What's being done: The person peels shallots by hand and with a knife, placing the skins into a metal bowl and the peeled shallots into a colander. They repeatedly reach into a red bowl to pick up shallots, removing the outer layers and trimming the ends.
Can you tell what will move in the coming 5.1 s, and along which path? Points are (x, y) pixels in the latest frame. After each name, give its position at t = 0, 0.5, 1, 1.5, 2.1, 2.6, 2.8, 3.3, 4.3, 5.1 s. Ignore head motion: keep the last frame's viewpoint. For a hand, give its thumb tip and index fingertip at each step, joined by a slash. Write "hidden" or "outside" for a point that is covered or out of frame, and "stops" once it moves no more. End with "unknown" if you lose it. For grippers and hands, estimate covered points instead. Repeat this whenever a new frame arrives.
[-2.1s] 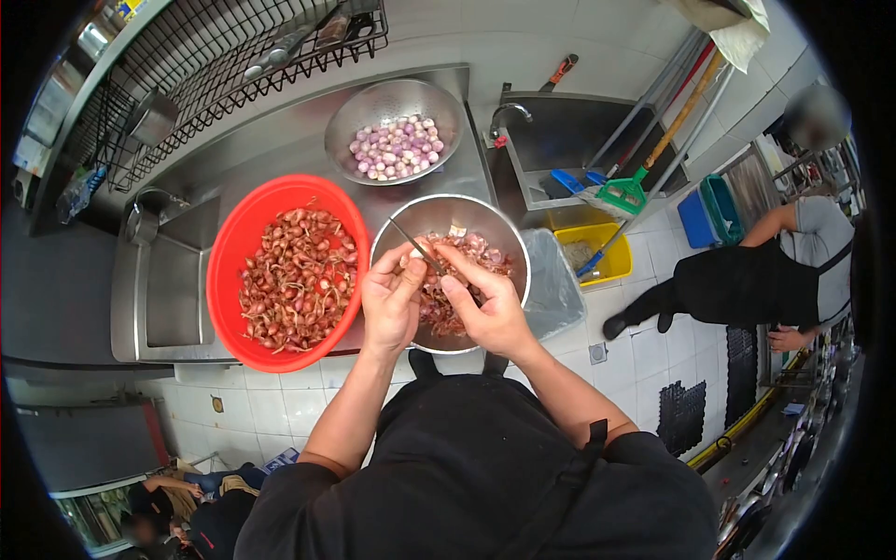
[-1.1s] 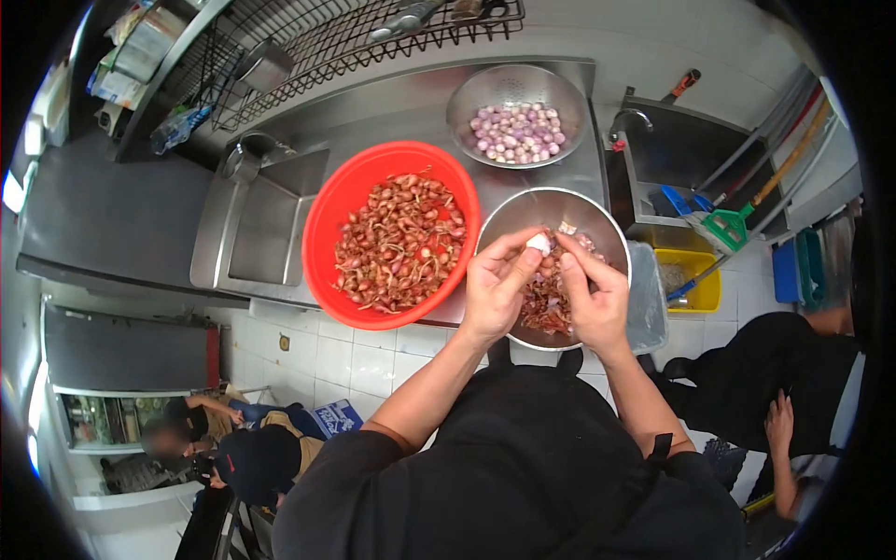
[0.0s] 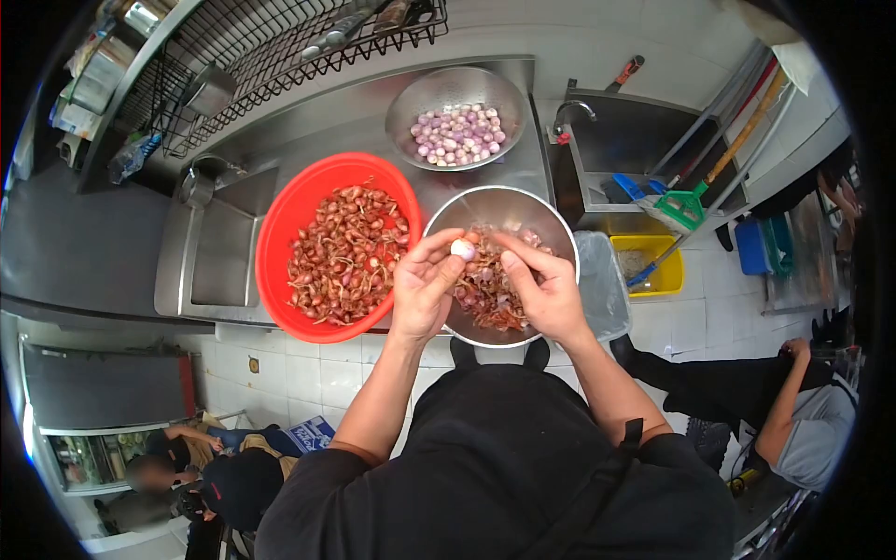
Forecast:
black-handled knife: (482, 232) (469, 242) (465, 261) (480, 244) (486, 238) (488, 223) (482, 241) (473, 253) (487, 227) (526, 254)
left hand: (458, 255)/(458, 224) (458, 261)/(452, 227) (463, 264)/(462, 228) (460, 256)/(460, 228) (464, 255)/(455, 229) (460, 256)/(457, 226) (456, 260)/(454, 227) (458, 263)/(448, 232) (455, 265)/(445, 222) (439, 180)/(439, 181)
right hand: (506, 255)/(499, 233) (492, 264)/(481, 236) (486, 276)/(484, 236) (497, 266)/(491, 233) (499, 263)/(492, 229) (504, 256)/(498, 224) (498, 270)/(491, 229) (496, 273)/(486, 238) (505, 264)/(494, 245) (509, 261)/(511, 260)

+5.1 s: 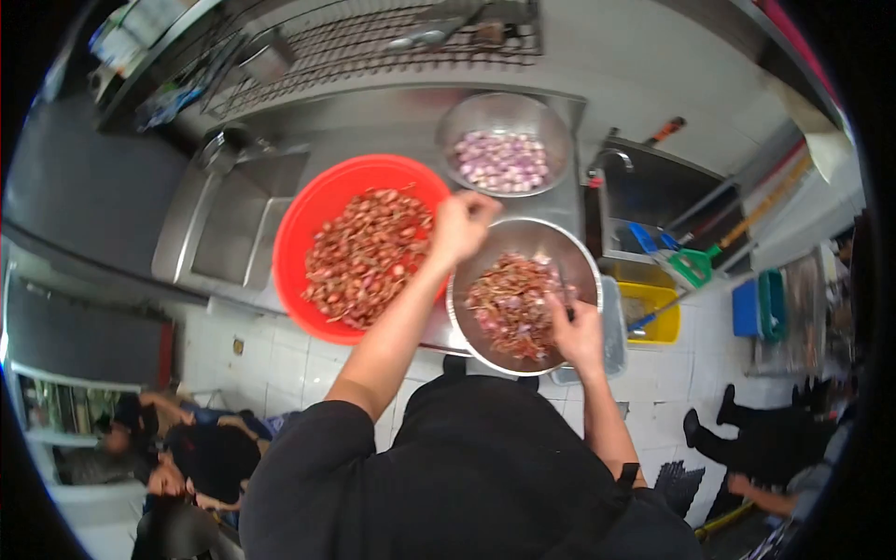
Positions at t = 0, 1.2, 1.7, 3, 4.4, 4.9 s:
black-handled knife: (564, 291) (509, 279) (518, 291) (553, 264) (568, 277) (553, 281)
small purple shallot: hidden hidden (504, 284) (540, 271) (530, 290) (511, 290)
bunch of unpeeled shallots: hidden (408, 258) (480, 285) (510, 283) (510, 285) (491, 305)
left hand: (493, 204)/(491, 204) (429, 249)/(416, 241) (503, 274)/(501, 268) (522, 266)/(531, 250) (536, 286)/(533, 280) (502, 286)/(511, 280)
right hand: (548, 295)/(547, 294) (527, 308)/(521, 296) (534, 311)/(532, 283) (568, 278)/(548, 270) (578, 289)/(570, 275) (561, 297)/(555, 286)

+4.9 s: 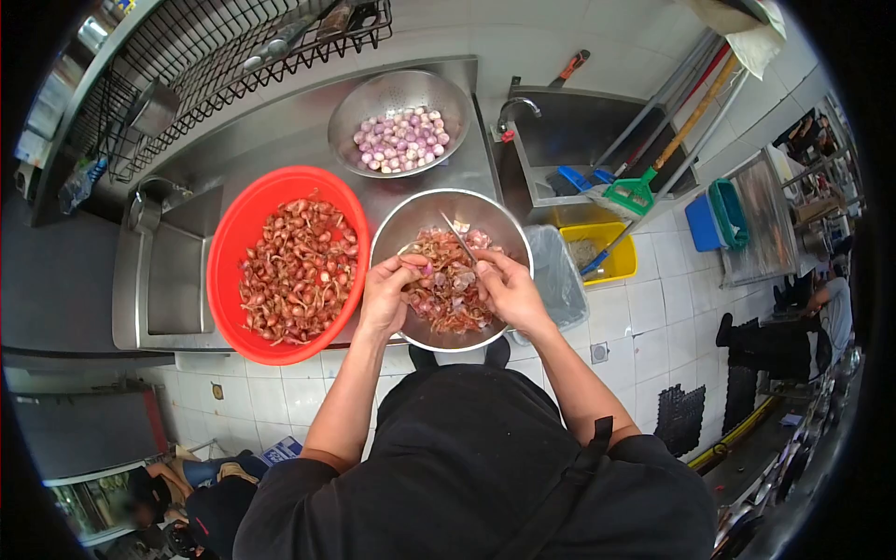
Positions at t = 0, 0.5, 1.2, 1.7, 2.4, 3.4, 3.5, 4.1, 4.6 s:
black-handled knife: (466, 248) (458, 237) (474, 242) (454, 268) (445, 242) (451, 242) (447, 240) (427, 240) (454, 254)
small purple shallot: (424, 269) (432, 256) (461, 255) (446, 261) (452, 259) (410, 255) (409, 255) (428, 255) (412, 255)
bunch of unpeeled shallots: (407, 290) (414, 281) (446, 289) (426, 284) (423, 274) (395, 290) (398, 291) (407, 279) (401, 290)
left hand: (414, 267)/(422, 259) (421, 251)/(420, 243) (449, 253)/(465, 249) (443, 261)/(446, 245) (445, 260)/(447, 250) (398, 258)/(405, 244) (398, 259)/(403, 245) (415, 258)/(416, 243) (399, 252)/(408, 244)
right hand: (478, 262)/(472, 253) (471, 244)/(451, 249) (495, 238)/(472, 256) (480, 287)/(477, 258) (475, 263)/(462, 249) (468, 255)/(473, 267) (463, 260)/(464, 267) (444, 259)/(435, 243) (472, 259)/(476, 276)

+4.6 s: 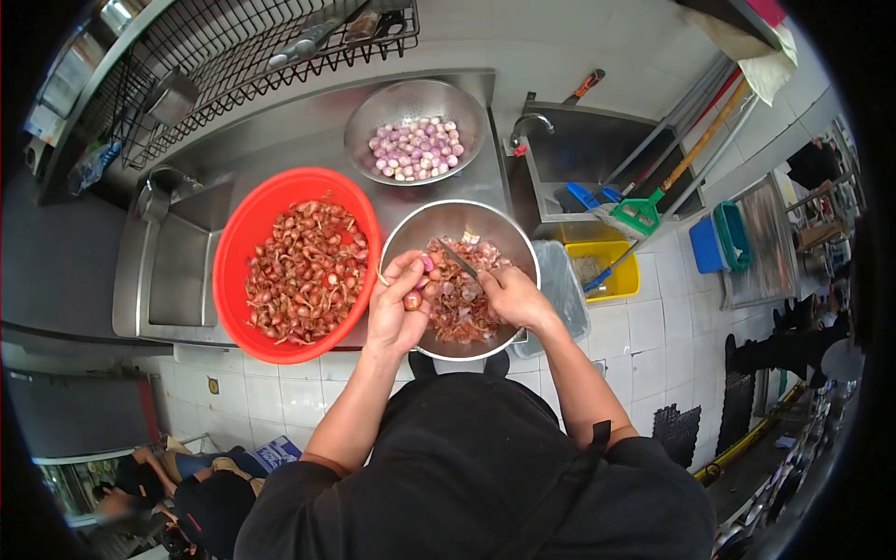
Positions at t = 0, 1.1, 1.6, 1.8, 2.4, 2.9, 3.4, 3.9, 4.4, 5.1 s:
black-handled knife: (465, 265) (434, 277) (434, 281) (426, 280) (439, 271) (430, 253) (438, 241) (478, 230) (504, 272) (432, 272)
bunch of unpeeled shallots: (413, 297) (423, 305) (417, 306) (417, 306) (399, 297) (410, 302) (409, 295) (411, 298) (390, 217) (416, 297)
left hand: (413, 259)/(422, 252) (413, 264)/(422, 246) (415, 267)/(417, 246) (420, 273)/(417, 252) (418, 275)/(416, 253) (418, 272)/(420, 250) (425, 272)/(424, 250) (417, 260)/(418, 241) (389, 190)/(389, 183) (415, 268)/(418, 255)
right hand: (483, 270)/(485, 288) (459, 298)/(468, 287) (454, 298)/(460, 273) (450, 299)/(445, 260) (455, 288)/(442, 265) (455, 280)/(441, 257) (462, 270)/(449, 253) (481, 259)/(472, 247) (511, 283)/(501, 257) (450, 299)/(448, 265)

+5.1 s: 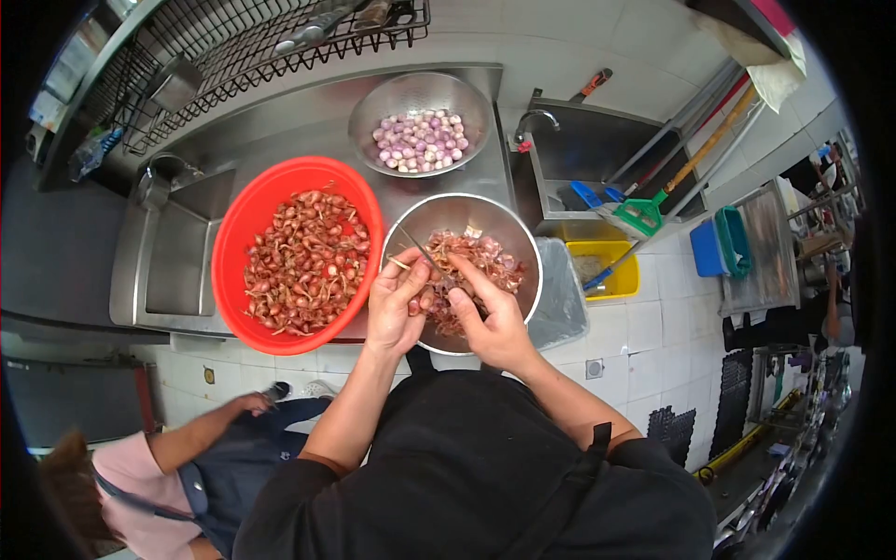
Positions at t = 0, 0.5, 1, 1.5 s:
black-handled knife: (435, 265) (434, 262) (452, 245) (457, 245)
bunch of unpeeled shallots: (419, 290) (431, 277) (436, 288) (435, 284)
left hand: (418, 261)/(422, 247) (432, 274)/(429, 257) (427, 253)/(439, 246) (439, 263)/(443, 252)
right hand: (453, 293)/(451, 258) (452, 282)/(446, 250) (469, 264)/(450, 250) (471, 266)/(455, 247)

